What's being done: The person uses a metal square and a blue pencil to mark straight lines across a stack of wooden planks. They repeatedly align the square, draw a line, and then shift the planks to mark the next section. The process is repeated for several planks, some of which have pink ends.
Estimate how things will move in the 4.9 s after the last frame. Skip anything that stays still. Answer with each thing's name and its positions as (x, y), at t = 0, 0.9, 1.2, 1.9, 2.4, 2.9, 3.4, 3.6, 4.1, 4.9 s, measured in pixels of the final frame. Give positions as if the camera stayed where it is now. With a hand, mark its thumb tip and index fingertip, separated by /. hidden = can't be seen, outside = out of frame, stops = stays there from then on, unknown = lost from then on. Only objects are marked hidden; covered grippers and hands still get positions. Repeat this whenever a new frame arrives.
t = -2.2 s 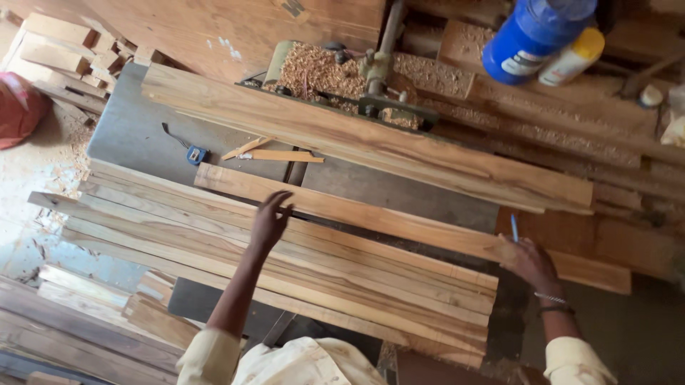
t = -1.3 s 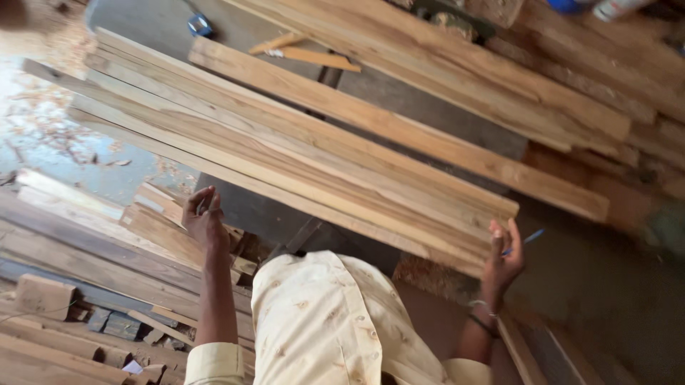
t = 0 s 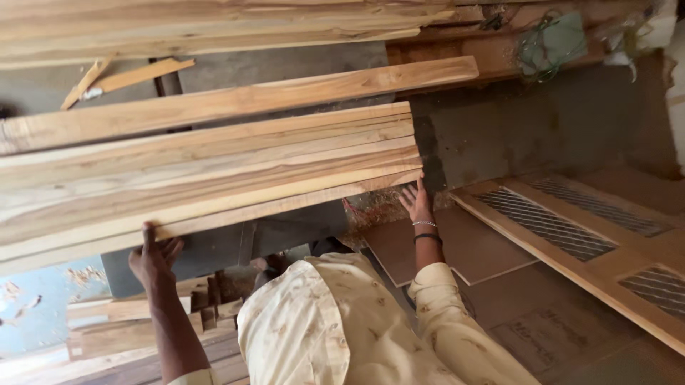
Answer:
blue pencil: hidden (433, 208) (436, 193) (443, 159) (448, 134) (446, 145) hidden hidden hidden hidden
metal try square: (248, 235) (248, 235) (248, 235) (248, 235) (248, 235) (248, 235) (248, 235) (252, 227) (346, 208) (358, 171)
long wooden plank with dark knots: (203, 224) (217, 236) (219, 244) (209, 191) (207, 183) (214, 188) (222, 184) stops
left hand: (145, 223)/(159, 234) (151, 244)/(152, 242) (150, 256)/(154, 254) (139, 208)/(140, 207) (136, 199)/(146, 202) (172, 198)/(177, 203) (255, 247)/(234, 239) (257, 236)/(243, 226) (327, 199)/(321, 182) (344, 153)/(348, 139)
right hand: (420, 172)/(416, 175) (434, 196)/(432, 191) (442, 196)/(442, 194) (436, 141)/(436, 147) (425, 137)/(427, 139) (421, 151)/(428, 145) (421, 185)/(429, 184) (396, 202)/(403, 199) (360, 219)/(353, 226) (369, 198)/(367, 191)

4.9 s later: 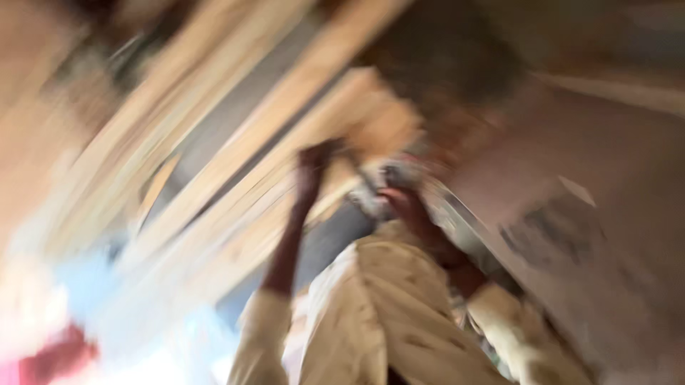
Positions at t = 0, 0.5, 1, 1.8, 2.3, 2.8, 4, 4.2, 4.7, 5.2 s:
blue pencil: hidden (426, 150) (475, 156) (462, 150) (456, 153) (412, 150) (412, 149) (432, 142) (465, 152) (455, 150)
metal try square: (359, 173) (366, 162) (378, 157) (387, 152) (388, 153) (389, 153) (389, 153) (389, 153) (392, 154) (393, 149)
left hand: (341, 156)/(338, 140) (339, 151)/(333, 133) (370, 183)/(354, 133) (373, 168)/(363, 125) (372, 168)/(364, 126) (371, 169)/(364, 126) (373, 169)/(365, 126) (372, 169)/(364, 126) (373, 168)/(368, 127) (377, 164)/(371, 122)
right hand: (381, 196)/(377, 189) (404, 181)/(405, 169) (474, 152)/(468, 128) (469, 145)/(461, 142) (451, 149)/(444, 147) (405, 151)/(400, 141) (402, 149)/(402, 145) (422, 143)/(419, 139) (459, 149)/(453, 143) (450, 148)/(444, 140)

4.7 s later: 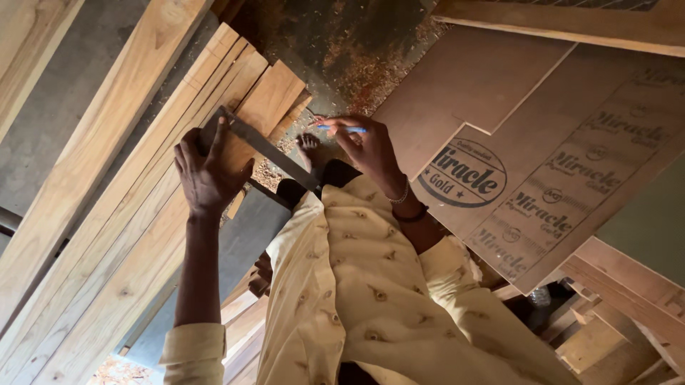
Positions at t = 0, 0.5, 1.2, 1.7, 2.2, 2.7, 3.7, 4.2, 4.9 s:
blue pencil: (341, 128) (329, 130) (285, 118) (261, 133) (257, 120) (296, 120) (367, 135) (362, 133) (282, 86)
metal try square: (263, 145) (265, 140) (262, 136) (258, 137) (258, 137) (260, 139) (285, 114) stops
left hand: (250, 164)/(224, 119) (254, 159)/(226, 112) (253, 158)/(224, 111) (253, 162)/(221, 114) (252, 163)/(221, 114) (253, 165)/(219, 118) (272, 136)/(246, 84) stops
right hand: (334, 127)/(327, 120) (322, 129)/(315, 120) (278, 119)/(270, 109) (248, 130)/(239, 118) (244, 118)/(239, 107) (288, 124)/(282, 113) (358, 133)/(354, 121) (353, 131)/(349, 118) (276, 88)/(268, 74)

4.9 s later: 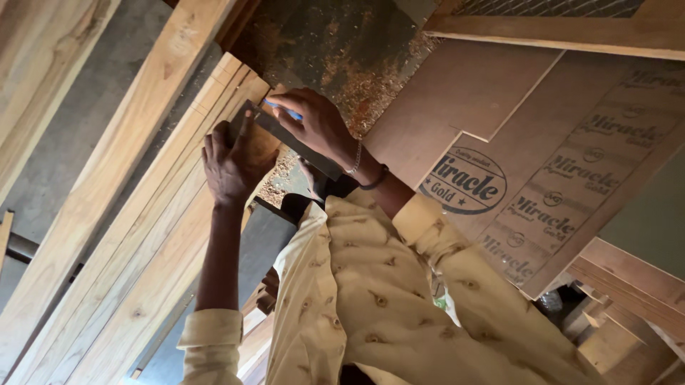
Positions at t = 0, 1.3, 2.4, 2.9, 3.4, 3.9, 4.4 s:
blue pencil: (284, 110) (372, 140) (372, 151) (382, 152) (359, 160) (341, 124) (296, 105)
metal try square: (285, 135) (272, 158) (296, 125) stops
left hand: (276, 154)/(249, 111) (265, 178)/(234, 137) (282, 146)/(260, 100) (284, 144)/(261, 99) (288, 142)/(261, 101) (286, 148)/(262, 102) (286, 142)/(260, 102)
right hand: (278, 112)/(270, 100) (363, 141)/(357, 132) (363, 151)/(359, 141) (373, 153)/(371, 142) (352, 158)/(348, 142) (335, 121)/(328, 108) (291, 105)/(286, 100)

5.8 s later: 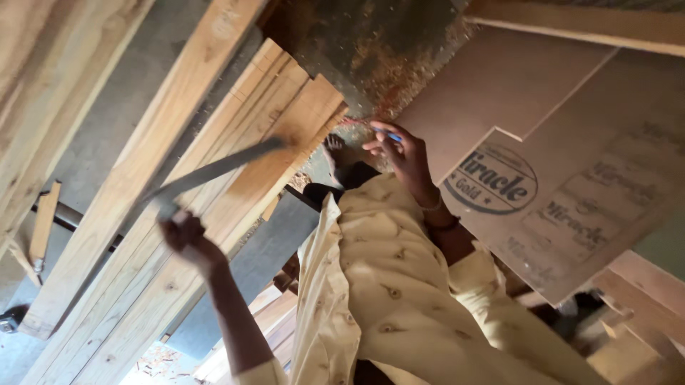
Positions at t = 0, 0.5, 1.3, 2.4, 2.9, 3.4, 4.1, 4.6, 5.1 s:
blue pencil: (385, 133) (284, 211) (170, 347) (103, 328) (96, 331) (92, 325) (55, 373) (55, 364) (54, 370)
metal try square: (203, 175) (186, 262) outside (130, 358) (106, 369) (106, 369) (96, 380) stops
left hand: (173, 214)/(174, 207) (173, 344)/(191, 335) (158, 354)/(163, 332) (119, 327)/(164, 320) (131, 348)/(146, 347) outside/(42, 376) outside/(53, 383) outside/(52, 384) outside
right hand: (379, 136)/(371, 129) (279, 221)/(256, 217) (185, 368)/(155, 361) (115, 338)/(98, 334) (105, 349)/(93, 335) (88, 332)/(90, 324) (60, 377)/(64, 366) (50, 369)/(68, 358) (48, 376)/(64, 363)

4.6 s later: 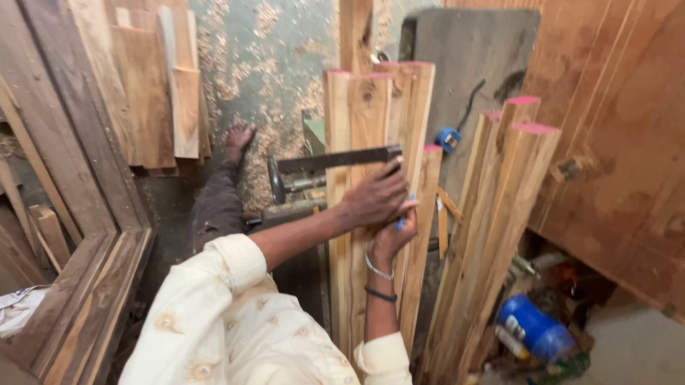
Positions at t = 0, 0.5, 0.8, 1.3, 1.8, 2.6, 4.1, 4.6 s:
blue pencil: (405, 214) (403, 212) (402, 215) (401, 216) (401, 216) (460, 203) (403, 151) (402, 211)
left hand: (414, 203)/(398, 188) (417, 200)/(398, 181) (415, 196)/(398, 182) (413, 195)/(398, 183) (410, 193)/(398, 183) (399, 193)/(399, 182) stops
right hand: (406, 203)/(393, 198) (405, 202)/(394, 193) (403, 202)/(394, 192) (402, 202)/(391, 195) (400, 200)/(394, 191) (480, 208)/(465, 179) (392, 146)/(389, 139) (392, 209)/(402, 197)

